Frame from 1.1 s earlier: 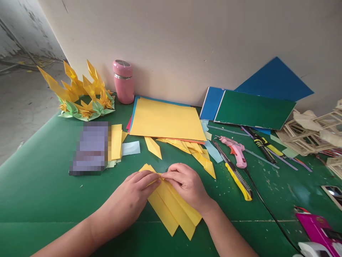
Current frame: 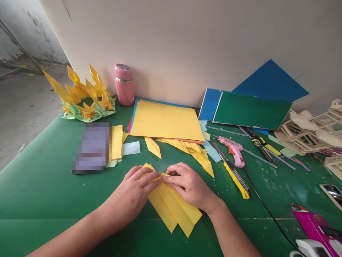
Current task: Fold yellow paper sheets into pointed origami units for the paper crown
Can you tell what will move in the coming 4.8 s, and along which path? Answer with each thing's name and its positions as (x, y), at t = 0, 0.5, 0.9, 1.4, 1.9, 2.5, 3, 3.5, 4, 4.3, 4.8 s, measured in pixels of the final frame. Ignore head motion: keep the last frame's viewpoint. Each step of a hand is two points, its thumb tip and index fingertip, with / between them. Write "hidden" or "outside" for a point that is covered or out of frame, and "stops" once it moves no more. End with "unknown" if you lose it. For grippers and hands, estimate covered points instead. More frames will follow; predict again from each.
right hand: (168, 180)/(159, 182) (170, 180)/(160, 181) (173, 178)/(165, 181) (166, 178)/(168, 178) (167, 175)/(167, 182) (168, 177)/(163, 181) (167, 179)/(162, 183) stops

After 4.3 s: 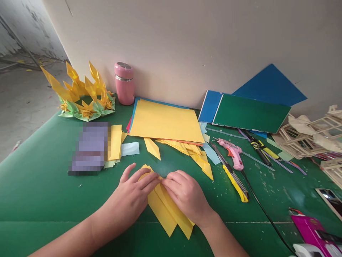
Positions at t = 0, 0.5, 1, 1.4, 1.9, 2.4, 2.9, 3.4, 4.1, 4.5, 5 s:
yellow origami paper piece: (174, 205) (176, 205) (178, 205) (172, 198) (168, 194) (171, 180) stops
stack of yellow paper strips: (160, 203) (160, 203) (160, 203) (160, 203) (160, 203) (163, 208) stops
left hand: (145, 187)/(162, 182) (146, 188)/(163, 182) (145, 188)/(161, 183) (147, 188)/(161, 183) (146, 188)/(158, 189) (147, 196)/(160, 202) (148, 196)/(160, 201) (158, 191)/(162, 195) (158, 192)/(155, 199) (157, 193)/(154, 203) (155, 200)/(159, 205)
right hand: (167, 181)/(161, 186) (168, 183)/(161, 186) (182, 188)/(176, 195) (164, 198)/(163, 189) (162, 197)/(160, 194) (166, 194)/(162, 201) (165, 198)/(164, 203) (166, 192)/(167, 199) (169, 189)/(171, 196) (169, 190)/(172, 193) (191, 175)/(186, 176)

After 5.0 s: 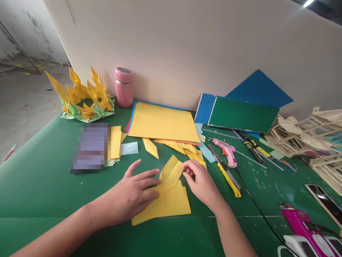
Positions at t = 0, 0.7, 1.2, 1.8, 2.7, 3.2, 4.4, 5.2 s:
yellow origami paper piece: (167, 177) (163, 185) (163, 186) (163, 192) stops
stack of yellow paper strips: (162, 205) (174, 221) (175, 220) (178, 224) stops
left hand: (153, 196)/(157, 201) (164, 229)/(173, 214) (166, 233)/(175, 217) (159, 229)/(175, 208) (163, 226)/(175, 209) (160, 201)/(159, 179) (159, 196)/(160, 176) (157, 195)/(159, 177)
right hand: (188, 173)/(183, 174) (174, 171)/(170, 158) (165, 169)/(162, 161) (165, 170)/(160, 174) (163, 173)/(157, 179) (164, 173)/(157, 178) (164, 173)/(158, 177) (180, 171)/(166, 172)

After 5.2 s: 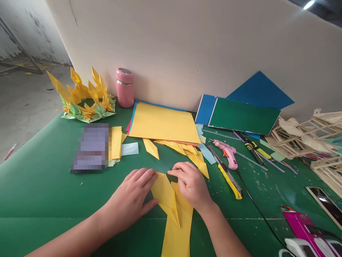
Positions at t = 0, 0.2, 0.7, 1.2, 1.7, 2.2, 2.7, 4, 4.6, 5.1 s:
yellow origami paper piece: (165, 194) (164, 183) (162, 174) stops
left hand: (158, 196)/(159, 178) (155, 188)/(155, 179) (141, 182)/(155, 188) (140, 184)/(154, 191) (142, 183)/(154, 191) (140, 185)/(157, 192) (140, 186)/(156, 193) (155, 187)/(151, 194) (153, 184)/(154, 191) (153, 183)/(153, 187)
right hand: (181, 171)/(167, 173) (162, 187)/(158, 174) (170, 178)/(161, 184) (159, 190)/(159, 193) (160, 183)/(161, 189) (161, 181)/(162, 189) (162, 181)/(160, 185) (159, 189)/(157, 192) (159, 180)/(160, 186) (158, 180)/(161, 185)

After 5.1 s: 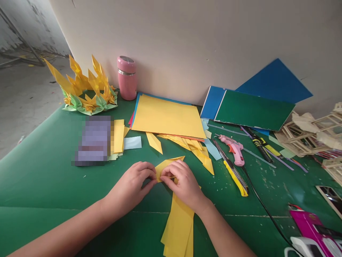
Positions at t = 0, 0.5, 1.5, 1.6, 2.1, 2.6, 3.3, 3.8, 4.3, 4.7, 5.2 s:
yellow origami paper piece: (165, 168) (165, 168) (167, 168) (166, 170) (169, 181) (171, 185) (167, 179) (168, 177) (165, 179) stops
left hand: (156, 177)/(155, 181) (155, 177)/(155, 181) (153, 178)/(159, 184) (152, 179)/(160, 184) (149, 181)/(155, 183) (154, 182)/(158, 184) (150, 178)/(157, 177) (149, 173)/(155, 173) stops
right hand: (161, 174)/(164, 180) (161, 173)/(164, 180) (172, 170)/(169, 174) (173, 169)/(165, 170) (171, 169)/(165, 165) (169, 172)/(166, 173) (166, 167)/(160, 163) (165, 162)/(162, 160) (161, 165)/(158, 169) (161, 165)/(155, 169) (161, 165)/(155, 169)

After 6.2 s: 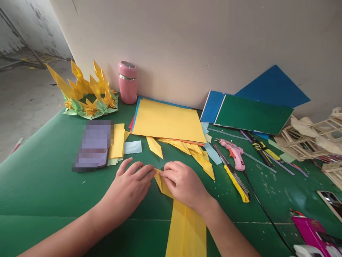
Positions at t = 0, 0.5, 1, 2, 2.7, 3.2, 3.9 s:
yellow origami paper piece: (165, 185) (167, 185) (166, 185) (160, 193) (160, 189) (160, 181) (167, 183)
left hand: (148, 177)/(156, 174) (147, 177)/(156, 175) (147, 177)/(155, 175) (156, 175)/(150, 162) (157, 172)/(150, 174) (152, 164)/(144, 171) (151, 175)/(153, 180)
right hand: (164, 173)/(161, 181) (166, 172)/(166, 178) (166, 172)/(161, 173) (155, 176)/(157, 180) (156, 173)/(157, 175) (168, 163)/(160, 168) (167, 172)/(167, 177)

